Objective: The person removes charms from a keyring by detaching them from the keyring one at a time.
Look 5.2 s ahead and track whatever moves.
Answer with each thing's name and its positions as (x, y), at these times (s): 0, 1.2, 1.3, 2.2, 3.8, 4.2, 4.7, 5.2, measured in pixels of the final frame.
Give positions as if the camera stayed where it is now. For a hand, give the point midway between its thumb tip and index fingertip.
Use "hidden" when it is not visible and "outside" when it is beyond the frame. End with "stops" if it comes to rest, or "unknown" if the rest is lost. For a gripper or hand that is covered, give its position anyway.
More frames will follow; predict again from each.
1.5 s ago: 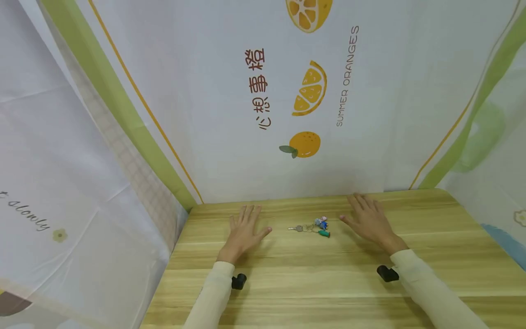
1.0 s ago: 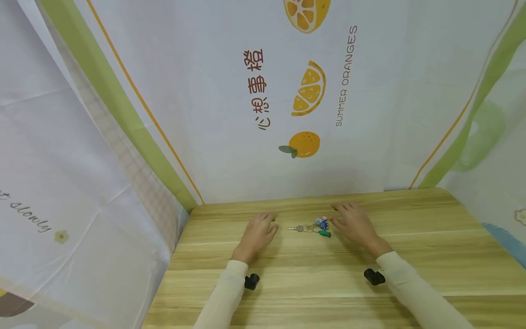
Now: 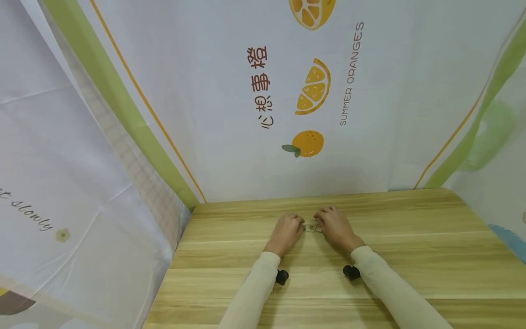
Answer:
left hand: (300, 225) (304, 228) (304, 228) (303, 222) (304, 214) stops

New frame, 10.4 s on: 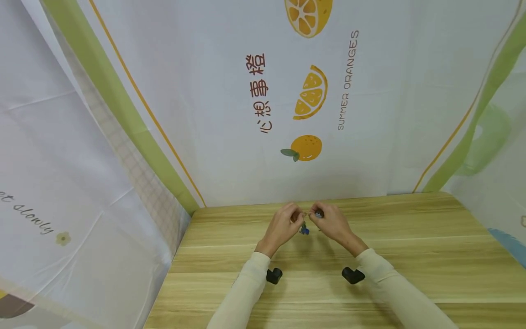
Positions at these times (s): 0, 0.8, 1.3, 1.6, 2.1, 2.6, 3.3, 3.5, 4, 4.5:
small white and pink figurine charm: (319, 215) (317, 216) (318, 217) (319, 216) (318, 217) (319, 217) (324, 218) (326, 219) (328, 224) (334, 220)
right hand: (307, 214) (303, 216) (304, 216) (305, 217) (304, 217) (304, 217) (312, 217) (313, 216) (319, 214) (329, 211)

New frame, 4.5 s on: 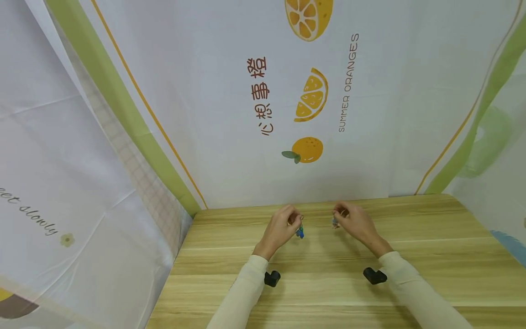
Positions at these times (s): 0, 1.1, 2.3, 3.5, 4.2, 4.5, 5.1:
small white and pink figurine charm: (335, 222) (361, 220) (384, 225) (393, 227) stops
right hand: (330, 212) (357, 210) (383, 213) (399, 217) (405, 221) stops

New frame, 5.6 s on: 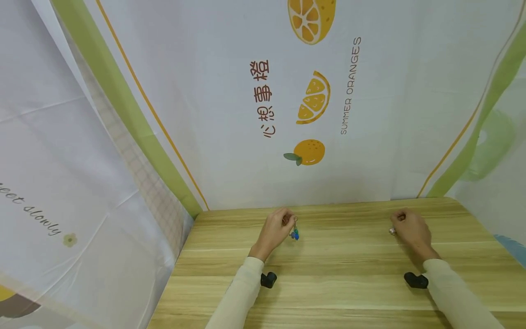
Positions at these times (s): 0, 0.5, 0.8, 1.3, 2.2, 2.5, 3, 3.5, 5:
keyring with key and blue and green charms: (294, 231) (296, 233) (297, 233) (297, 233) (301, 234) (304, 233) (303, 230) (304, 232) (305, 234)
left hand: (292, 218) (293, 218) (293, 219) (293, 219) (294, 222) (294, 224) (296, 223) (297, 224) (301, 225)
right hand: (390, 216) (350, 214) (327, 218) (301, 226) (299, 228) (301, 226) stops

